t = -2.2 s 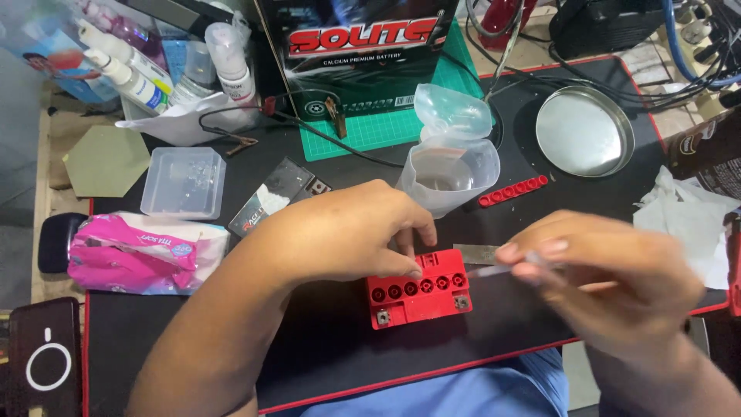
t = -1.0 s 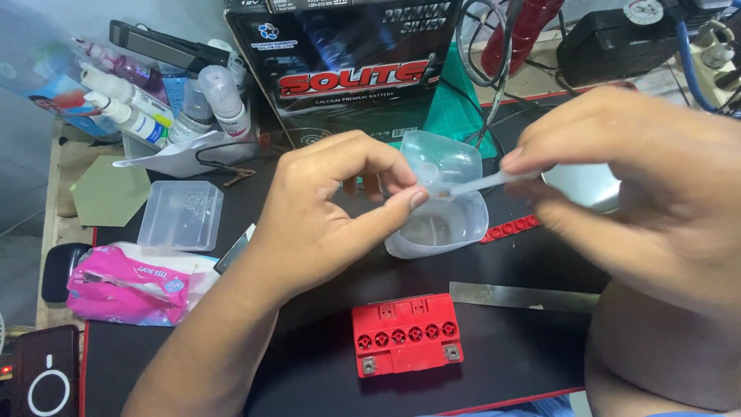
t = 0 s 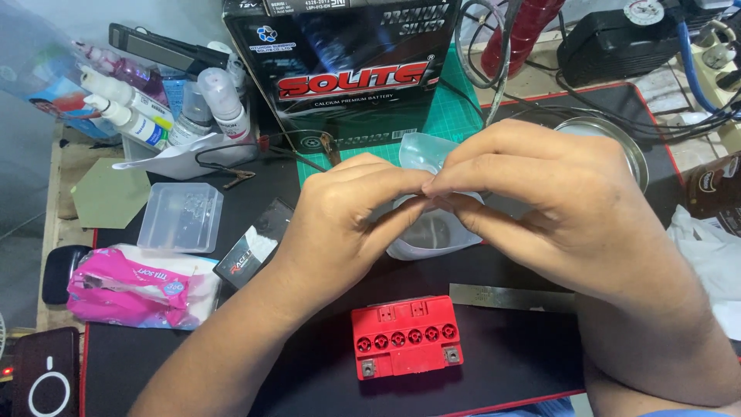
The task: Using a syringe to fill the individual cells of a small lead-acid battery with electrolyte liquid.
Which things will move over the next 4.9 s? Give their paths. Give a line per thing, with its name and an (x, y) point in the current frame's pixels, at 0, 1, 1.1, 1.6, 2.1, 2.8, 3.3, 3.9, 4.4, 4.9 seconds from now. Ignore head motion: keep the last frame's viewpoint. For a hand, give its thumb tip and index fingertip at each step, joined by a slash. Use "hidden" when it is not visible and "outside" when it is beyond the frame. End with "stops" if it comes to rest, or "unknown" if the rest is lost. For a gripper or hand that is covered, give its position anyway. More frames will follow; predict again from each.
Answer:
thin clear plastic syringe: (431, 196) (433, 194) (434, 194) (438, 191) stops
right hand: (439, 201)/(432, 187) (440, 189)/(441, 195) (442, 185)/(441, 192) (443, 179)/(450, 180) (450, 162)/(468, 166) (485, 159)/(523, 174) (482, 155)/(514, 176) (483, 158)/(509, 170) (484, 153)/(507, 158) (478, 153)/(489, 148)

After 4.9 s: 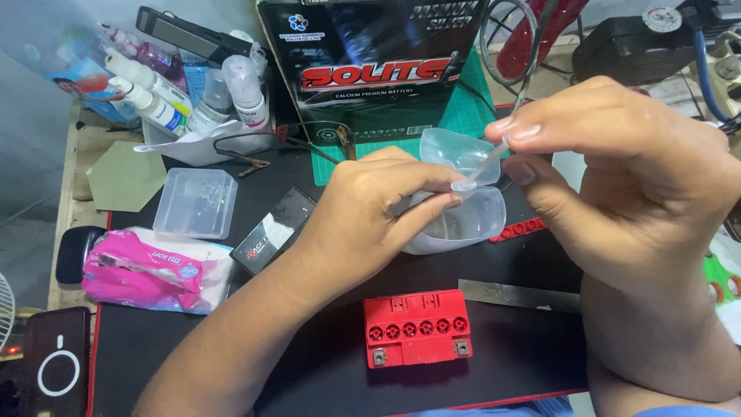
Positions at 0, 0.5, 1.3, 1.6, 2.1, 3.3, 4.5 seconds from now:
thin clear plastic syringe: (468, 182) (464, 179) (459, 180) (455, 186) (594, 265) (449, 346) (449, 335)
left hand: (455, 200)/(462, 184) (454, 202)/(457, 187) (449, 195)/(461, 181) (448, 200)/(461, 193) (441, 211)/(451, 193) (450, 280)/(451, 277) (420, 341)/(434, 333)
right hand: (507, 148)/(520, 143) (476, 179)/(505, 114) (458, 185)/(488, 104) (452, 187)/(486, 112) (593, 257)/(602, 237) (451, 349)/(496, 339) (450, 346)/(497, 338)

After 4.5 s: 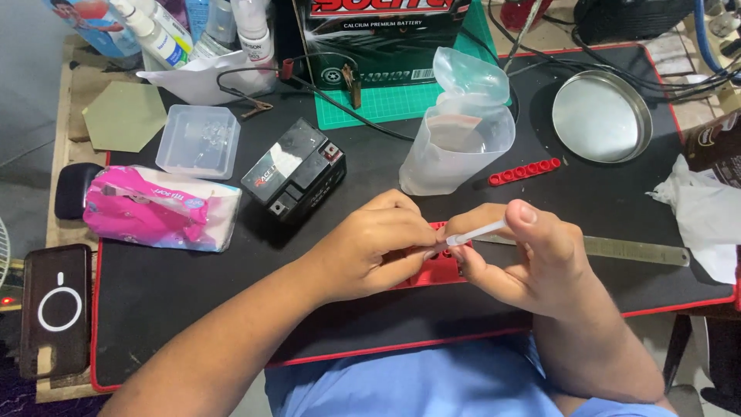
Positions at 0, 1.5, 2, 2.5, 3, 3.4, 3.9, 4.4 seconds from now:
thin clear plastic syringe: (460, 239) (447, 243) (447, 243) (446, 241) (447, 235) (584, 176) (601, 23) (499, 64)
left hand: (430, 254)/(443, 245) (427, 248)/(442, 244) (428, 247)/(443, 243) (428, 248)/(444, 242) (432, 246)/(445, 242) (429, 240)/(391, 238) (529, 90)/(496, 12) (485, 93)/(487, 63)
right hand: (459, 253)/(514, 207) (461, 246)/(468, 226) (459, 247)/(461, 231) (464, 247)/(453, 237) (469, 239)/(463, 226) (620, 160)/(667, 133) outside (508, 63)/(504, 52)

